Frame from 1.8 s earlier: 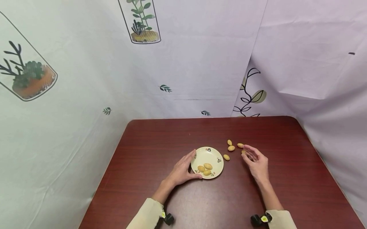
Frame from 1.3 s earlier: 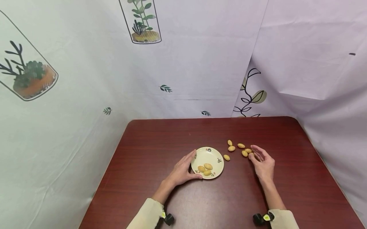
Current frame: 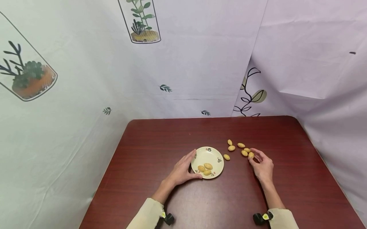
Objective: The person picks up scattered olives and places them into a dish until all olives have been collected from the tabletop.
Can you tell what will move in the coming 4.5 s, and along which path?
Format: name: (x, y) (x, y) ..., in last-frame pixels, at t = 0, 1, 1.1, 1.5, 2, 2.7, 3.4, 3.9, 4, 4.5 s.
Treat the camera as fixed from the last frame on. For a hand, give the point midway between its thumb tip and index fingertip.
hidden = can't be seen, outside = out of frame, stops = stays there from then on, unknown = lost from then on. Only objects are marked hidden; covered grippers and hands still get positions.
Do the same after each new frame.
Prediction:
yellow olive: (251, 155) (252, 155) (252, 155) (252, 153) (244, 149) (232, 149) (219, 153) (211, 155) (210, 156) (204, 160)
right hand: (249, 154) (251, 154) (251, 154) (250, 152) (242, 147) (230, 149) (216, 153) (207, 156) (206, 157) (200, 161)

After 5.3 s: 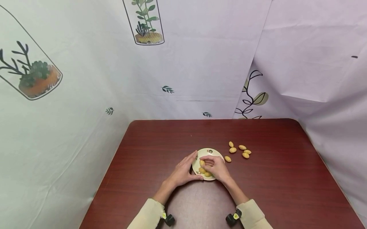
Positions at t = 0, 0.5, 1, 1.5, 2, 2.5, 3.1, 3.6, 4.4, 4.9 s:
right hand: (198, 165) (198, 164) (198, 165) (202, 158) (213, 151) (223, 148) (233, 148) (240, 148) (247, 149) (247, 150)

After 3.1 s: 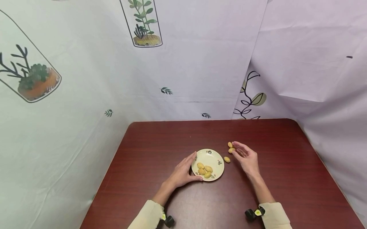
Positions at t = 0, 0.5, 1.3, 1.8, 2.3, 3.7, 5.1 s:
yellow olive: (246, 152) (246, 152) (246, 152) (246, 152) (246, 152) (246, 152) (227, 151)
right hand: (232, 148) (239, 149) (246, 149) (246, 150) (247, 151) (245, 152) (224, 152)

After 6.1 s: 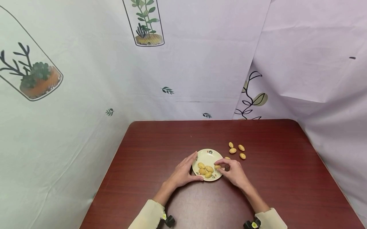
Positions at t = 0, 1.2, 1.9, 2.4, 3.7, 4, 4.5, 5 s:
right hand: (214, 170) (211, 174) (214, 168) (217, 166) (238, 152) (243, 152) stops

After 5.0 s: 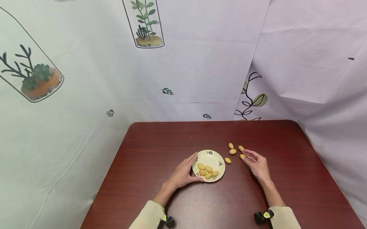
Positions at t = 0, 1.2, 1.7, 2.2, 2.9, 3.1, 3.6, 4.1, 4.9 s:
yellow olive: (243, 157) (243, 157) (243, 156) (240, 156) (227, 155) (224, 156) (215, 158) (209, 159) (205, 162)
right hand: (242, 155) (242, 157) (242, 156) (239, 156) (225, 156) (221, 157) (212, 159) (206, 161) (202, 162)

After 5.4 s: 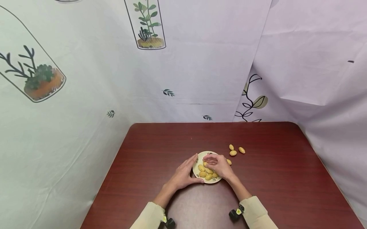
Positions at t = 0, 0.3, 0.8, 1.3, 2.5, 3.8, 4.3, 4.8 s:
right hand: (202, 164) (202, 164) (202, 165) (202, 164) (221, 154) (232, 151) stops

